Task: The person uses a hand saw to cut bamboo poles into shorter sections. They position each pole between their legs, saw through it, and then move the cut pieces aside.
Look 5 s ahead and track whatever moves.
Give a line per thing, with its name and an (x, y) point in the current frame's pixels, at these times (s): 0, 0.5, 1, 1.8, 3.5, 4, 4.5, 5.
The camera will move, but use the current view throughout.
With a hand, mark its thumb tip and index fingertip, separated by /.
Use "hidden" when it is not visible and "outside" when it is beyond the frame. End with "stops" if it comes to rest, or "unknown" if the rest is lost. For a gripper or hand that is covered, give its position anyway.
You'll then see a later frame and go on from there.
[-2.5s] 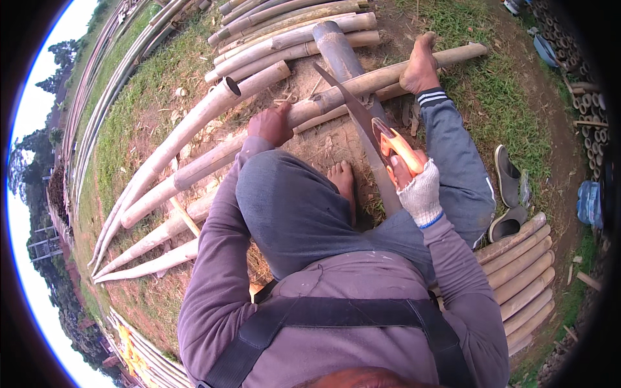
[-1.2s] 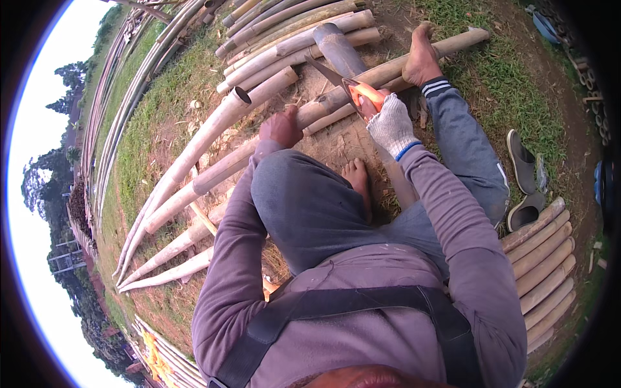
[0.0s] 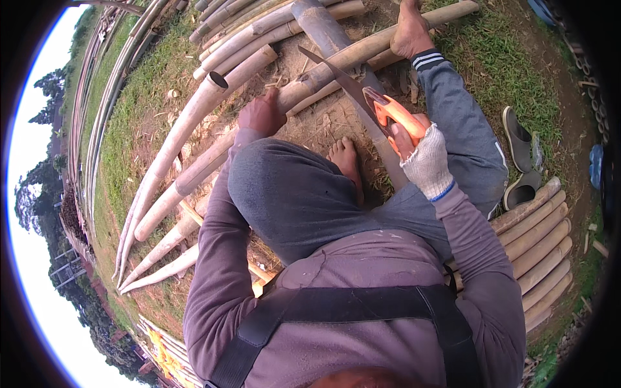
hand saw with orange handle: (374, 102) (350, 83) (344, 68) (390, 120) (339, 74) (353, 95) (341, 78) (349, 131)
long tan bamboo pole: (296, 93) (292, 95) (297, 91) (294, 98) (304, 99) (295, 99) (297, 96) (272, 101)
right hand: (395, 124)/(403, 121) (375, 104)/(387, 102) (362, 87)/(376, 86) (414, 140)/(418, 134) (359, 104)/(375, 102) (374, 122)/(385, 117) (355, 107)/(370, 105) (352, 177)/(360, 149)

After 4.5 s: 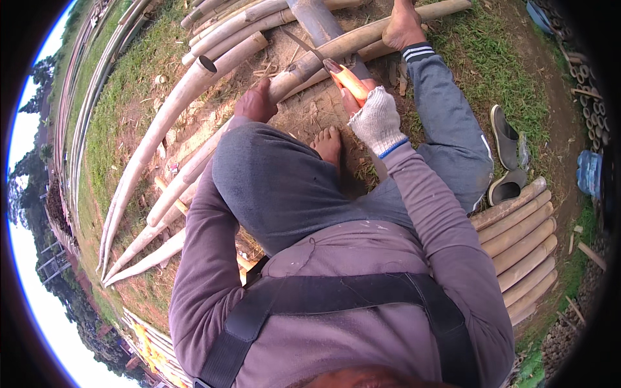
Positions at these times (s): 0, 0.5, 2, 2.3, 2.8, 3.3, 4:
hand saw with orange handle: (330, 66) (334, 119) stops
long tan bamboo pole: (284, 83) (259, 86) (503, 351) (488, 339) (510, 322) (519, 321) (519, 321)
thin flat bamboo strip: (182, 209) (182, 209) (182, 209) (182, 209) (187, 218) (155, 209) outside
left hand: (270, 105)/(267, 89) (259, 104)/(251, 80) (278, 56)/(287, 37) (268, 76)/(269, 61) (218, 207)/(198, 217) (179, 206)/(161, 208) outside
right hand: (342, 93)/(358, 93) (337, 164)/(345, 136) (473, 348)/(471, 359) (464, 343)/(466, 345) (538, 287)/(539, 294) (371, 138)/(374, 118) (359, 19)/(352, 20)

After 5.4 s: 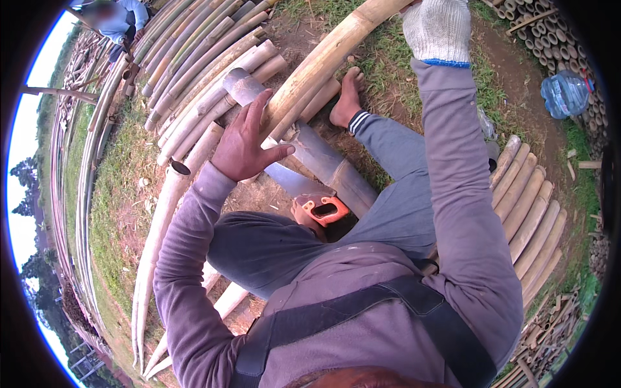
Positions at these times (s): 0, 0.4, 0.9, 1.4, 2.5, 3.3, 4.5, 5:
short tan bamboo section: (309, 95) (309, 95) (331, 72) (331, 72) (314, 93) (339, 68) (505, 344) (531, 305)
thin flat bamboo strip: (325, 53) (317, 56) (330, 55) (323, 57) (308, 86) (403, 88) stops
left hand: (288, 144)/(266, 90) (285, 115)/(271, 95) (303, 91)/(295, 84) (294, 99)/(284, 79) (295, 104)/(292, 91) (306, 130)/(291, 112) (303, 140)/(308, 114) (246, 110)/(237, 86)
right hand: outside (347, 89)/(350, 90) (344, 151)/(351, 146) (342, 150)/(349, 143) (339, 138)/(346, 131) (362, 102)/(373, 93) (479, 345)/(495, 349) (520, 284)/(530, 284)

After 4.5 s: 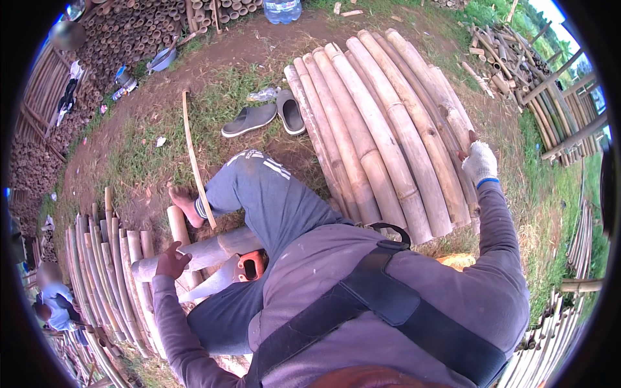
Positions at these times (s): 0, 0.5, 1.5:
hand saw with orange handle: (228, 275) (228, 275) (177, 286)
short tan bamboo section: (458, 118) (377, 91) (293, 138)
left hand: (189, 257)/(177, 243) (142, 277)/(130, 272) (185, 339)/(193, 321)
right hand: (460, 152)/(473, 132) (386, 98)/(392, 84) (224, 278)/(208, 275)

